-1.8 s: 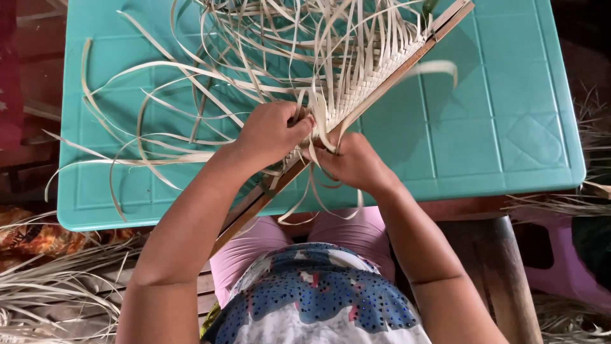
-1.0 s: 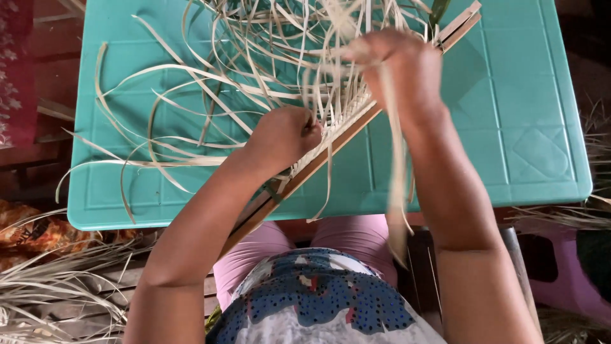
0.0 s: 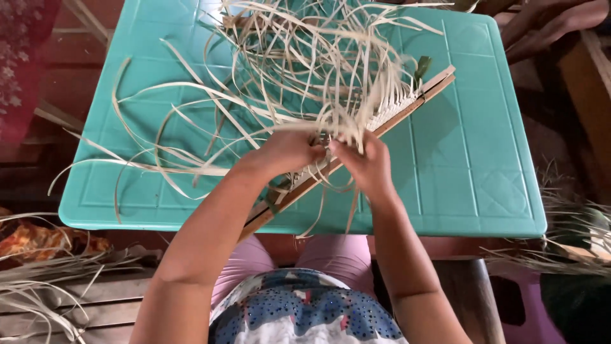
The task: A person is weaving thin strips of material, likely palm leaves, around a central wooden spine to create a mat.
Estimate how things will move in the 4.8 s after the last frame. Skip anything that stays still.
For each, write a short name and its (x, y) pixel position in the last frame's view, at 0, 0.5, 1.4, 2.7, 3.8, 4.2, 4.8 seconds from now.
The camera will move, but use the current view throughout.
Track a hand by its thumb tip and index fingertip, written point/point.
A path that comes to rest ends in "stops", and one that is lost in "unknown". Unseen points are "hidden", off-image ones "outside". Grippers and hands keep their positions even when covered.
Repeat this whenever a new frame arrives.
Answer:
left hand: (325, 150)/(306, 161) (322, 144)/(308, 155) (321, 143)/(302, 157) (323, 143)/(303, 156) (329, 147)/(312, 150) (330, 151)/(312, 153) (325, 154)/(317, 138)
right hand: (330, 147)/(341, 146) (338, 178)/(346, 165) (338, 142)/(333, 145) (335, 164)/(342, 156) (326, 109)/(340, 112) unknown

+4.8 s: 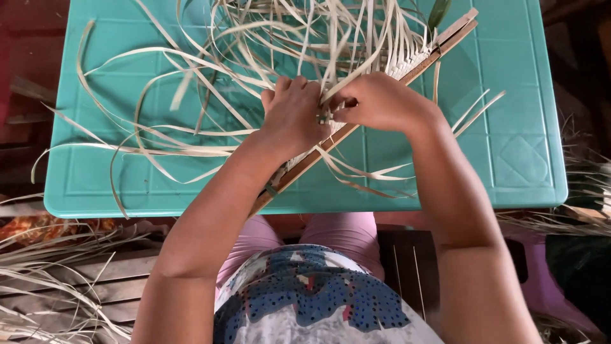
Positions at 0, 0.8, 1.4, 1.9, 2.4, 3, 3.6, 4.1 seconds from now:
left hand: (324, 128)/(314, 110) (323, 78)/(308, 70) (327, 96)/(329, 113) (294, 126)/(290, 124) (291, 125)/(283, 130) (295, 122)/(292, 124) (295, 125)/(296, 125) (292, 117)/(290, 122)
right hand: (332, 114)/(335, 111) (328, 105)/(332, 116) (262, 71)/(270, 86) (329, 112)/(334, 118) (315, 147)/(314, 138) (310, 113)/(305, 104) (311, 111)/(311, 108) (313, 108)/(314, 104)

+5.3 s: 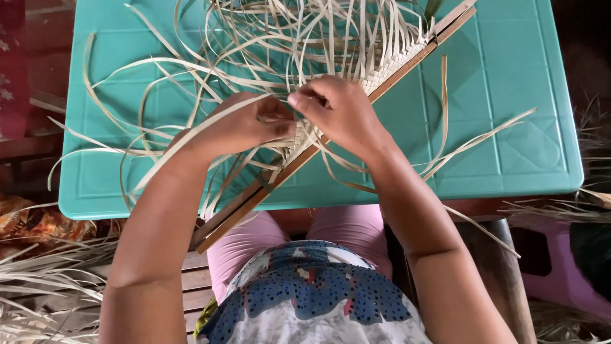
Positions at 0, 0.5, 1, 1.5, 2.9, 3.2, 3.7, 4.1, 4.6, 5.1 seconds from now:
palm-leaf weaving on a wooden spine: (338, 115) (339, 113) (337, 117) (336, 115) (345, 107) (349, 109) (346, 108) (340, 119) (344, 120) (341, 105)
left hand: (301, 129)/(293, 124) (293, 124)/(292, 127) (290, 122)/(291, 131) (291, 127)/(289, 132) (313, 123)/(306, 125) (312, 122)/(307, 125) (313, 125)/(308, 130) (310, 125)/(307, 129) (315, 121)/(308, 127) (300, 128)/(296, 137)
right hand: (296, 94)/(303, 109) (291, 109)/(301, 114) (297, 133)/(304, 128) (295, 188)/(296, 184) (349, 130)/(337, 102) (353, 126)/(353, 105) (450, 11)/outside (438, 26)/outside (450, 23)/outside (475, 21)/outside

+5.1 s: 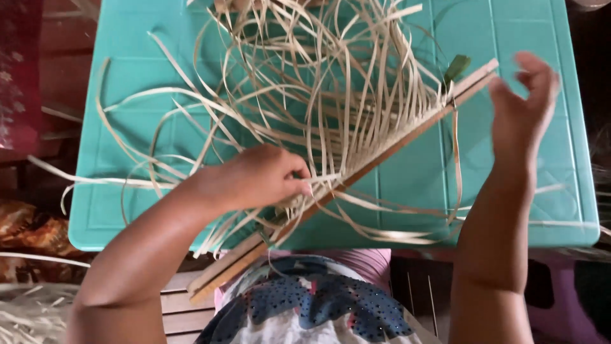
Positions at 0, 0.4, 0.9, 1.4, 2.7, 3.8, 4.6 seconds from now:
left hand: (308, 191)/(303, 196) (305, 190)/(301, 188) (303, 184)/(298, 189) (303, 182)/(297, 189) (308, 178)/(303, 184) (317, 173)/(308, 183) (311, 180)/(306, 188)
right hand: (489, 88)/(507, 68) (316, 204)/(315, 191) (315, 212)/(316, 206) (319, 202)/(318, 201) (321, 185)/(330, 182) (316, 203)/(341, 214) (334, 136)/(341, 136)

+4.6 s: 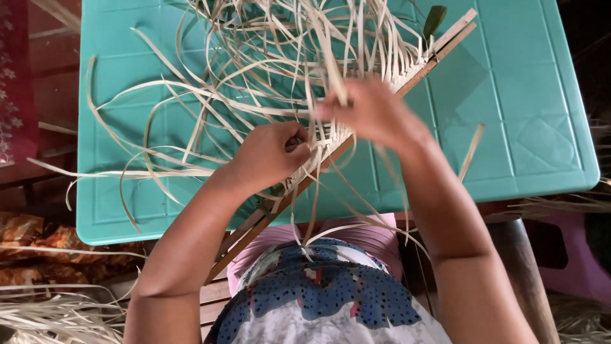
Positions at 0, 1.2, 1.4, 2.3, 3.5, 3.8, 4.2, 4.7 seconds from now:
left hand: (303, 148)/(298, 156) (314, 135)/(299, 153) (318, 137)/(300, 154) (325, 143)/(295, 153) (320, 137)/(295, 152) (335, 138)/(317, 148) (320, 136)/(292, 143) (331, 137)/(301, 150)
right hand: (319, 99)/(328, 101) (333, 178)/(331, 176) (317, 179)/(333, 197) (323, 129)/(338, 149) (327, 169)/(344, 160) (342, 142)/(352, 126) (354, 66)/(352, 58) (334, 149)/(349, 148)

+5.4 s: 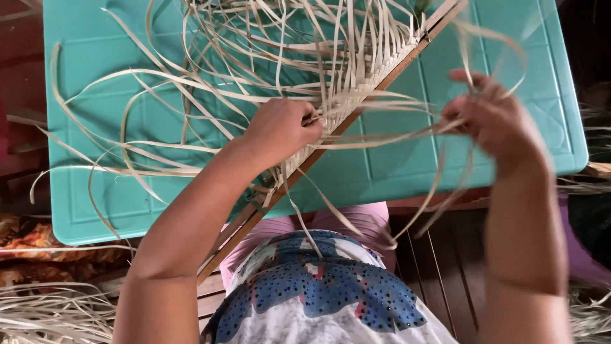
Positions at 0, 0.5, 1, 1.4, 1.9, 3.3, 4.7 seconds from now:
palm-leaf weaving on a wooden spine: (334, 115) (334, 116) (336, 114) (327, 127) (326, 128) (338, 126) (314, 104)
left hand: (323, 125)/(304, 135) (323, 125)/(296, 134) (324, 124)/(304, 129) (327, 39)/(321, 53) outside/(235, 41) (218, 162)/(196, 171) (275, 112)/(268, 111)
right hand: (454, 104)/(455, 77) (343, 190)/(337, 136) (494, 105)/(506, 95) (341, 117)/(334, 115) (313, 115)/(329, 118) (281, 113)/(272, 120) (331, 147)/(319, 107)

